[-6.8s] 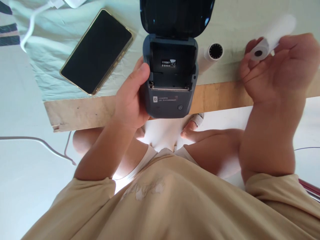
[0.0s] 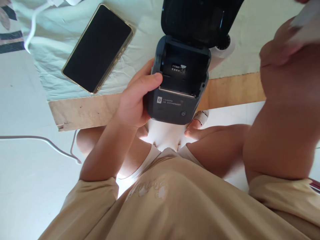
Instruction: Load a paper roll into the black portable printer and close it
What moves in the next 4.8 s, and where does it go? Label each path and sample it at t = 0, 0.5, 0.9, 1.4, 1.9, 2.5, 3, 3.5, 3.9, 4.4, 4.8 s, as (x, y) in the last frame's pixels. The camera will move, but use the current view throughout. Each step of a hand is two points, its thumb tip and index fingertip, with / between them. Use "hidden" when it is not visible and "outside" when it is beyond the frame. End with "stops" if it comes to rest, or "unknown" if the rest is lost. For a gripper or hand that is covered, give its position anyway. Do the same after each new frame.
thin white paper roll with wide black core: (222, 52) (222, 52) (222, 52) (222, 52) (221, 50) (218, 55) (218, 54) hidden hidden hidden (202, 65)
left hand: (160, 66)/(173, 67) (164, 65)/(177, 63) (156, 66)/(169, 64) (159, 62)/(171, 62) (161, 63)/(170, 66) (159, 63)/(170, 61) (164, 65)/(171, 63) (162, 66)/(173, 62) (164, 67)/(175, 58) (166, 69)/(173, 59) (172, 70)/(174, 58)

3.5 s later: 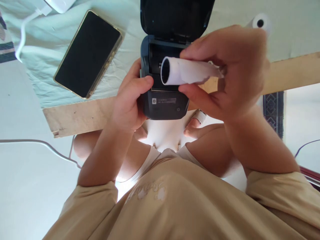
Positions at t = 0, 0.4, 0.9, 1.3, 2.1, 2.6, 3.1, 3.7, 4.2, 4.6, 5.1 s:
thin white paper roll with wide black core: (189, 71) (184, 69) (181, 65) (178, 68) (174, 70) (172, 73) (169, 75) (163, 77) (168, 82) (167, 114) (167, 114)
left hand: (149, 69)/(160, 65) (151, 71)/(162, 61) (151, 73)/(161, 61) (158, 72)/(160, 61) (153, 70)/(161, 62) (154, 74)/(161, 60) (150, 65)/(162, 69) (163, 81)/(160, 69) (167, 92)/(159, 65) (158, 87)/(154, 57) (159, 80)/(163, 64)
right hand: (189, 84)/(189, 61) (188, 73)/(184, 76) (191, 73)/(194, 78) (191, 78)/(190, 79) (187, 77)/(186, 82) (190, 73)/(186, 77) (186, 91)/(183, 88) (164, 119)/(166, 113) (186, 70)/(176, 67) (180, 86)/(176, 40) (172, 100)/(177, 48)

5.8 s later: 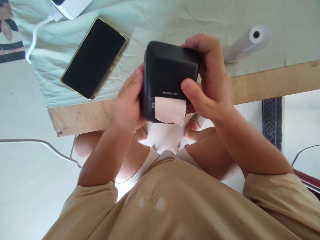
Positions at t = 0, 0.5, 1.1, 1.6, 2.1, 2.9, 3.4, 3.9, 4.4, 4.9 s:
black portable printer: (170, 81) (170, 81) (173, 85) (178, 88) (164, 79) (163, 79) (164, 79) (164, 81) (166, 81) (168, 84)
thin white paper roll with wide black core: (170, 110) (165, 109) (178, 83) (182, 92) (242, 32) (200, 58) stops
white paper roll with narrow core: (245, 45) (245, 45) (245, 45) (245, 45) (245, 45) (245, 45) (245, 45) (244, 48) (297, 33) (229, 62)
left hand: (133, 57)/(163, 69) (138, 61)/(154, 77) (149, 63)/(169, 73) (165, 72)/(176, 74) (133, 58)/(161, 64) (136, 65)/(158, 67) (133, 64)/(160, 66) (137, 64)/(161, 67) (140, 68)/(160, 71) (152, 71)/(164, 73)
right hand: (183, 85)/(182, 48) (178, 100)/(190, 46) (192, 73)/(189, 68) (186, 100)/(178, 76) (239, 28)/(224, 31) (193, 72)/(202, 45) (240, 46)/(254, 19) (237, 56)/(256, 20) (272, 33)/(275, 16) unknown

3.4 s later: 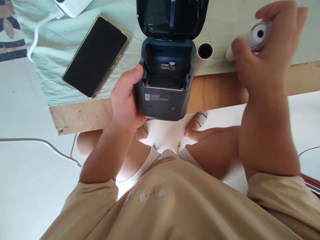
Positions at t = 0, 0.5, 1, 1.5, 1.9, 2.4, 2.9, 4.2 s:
black portable printer: (166, 78) (166, 80) (168, 80) (170, 83) (169, 85) (165, 84) (166, 84) (172, 87)
white paper roll with narrow core: (250, 41) (250, 44) (286, 31) (232, 55) (172, 81) (149, 100) (146, 104) (167, 100)
left hand: (135, 62)/(162, 65) (139, 63)/(163, 66) (142, 66)/(162, 70) (154, 70)/(166, 72) (154, 71)/(162, 72) (153, 79)/(161, 68) (161, 87)/(153, 60) (171, 107)/(160, 51)
right hand: (243, 45)/(259, 17) (240, 56)/(261, 18) (278, 31)/(281, 14) unknown

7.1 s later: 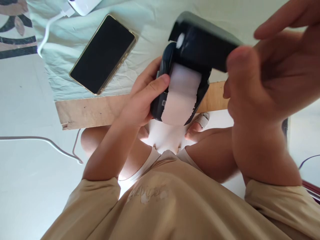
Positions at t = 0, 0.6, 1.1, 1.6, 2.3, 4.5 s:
black portable printer: (181, 81) (186, 86) (180, 84) (175, 81) (176, 79) (179, 81)
white paper roll with narrow core: (184, 83) (189, 86) (219, 70) (260, 47) (240, 55) hidden
left hand: (171, 65)/(182, 66) (175, 80)/(185, 63) (170, 69)/(180, 61) (159, 64)/(174, 66) (161, 64)/(174, 64) (163, 69)/(174, 57)
right hand: (230, 45)/(243, 38) (192, 91)/(189, 80) unknown

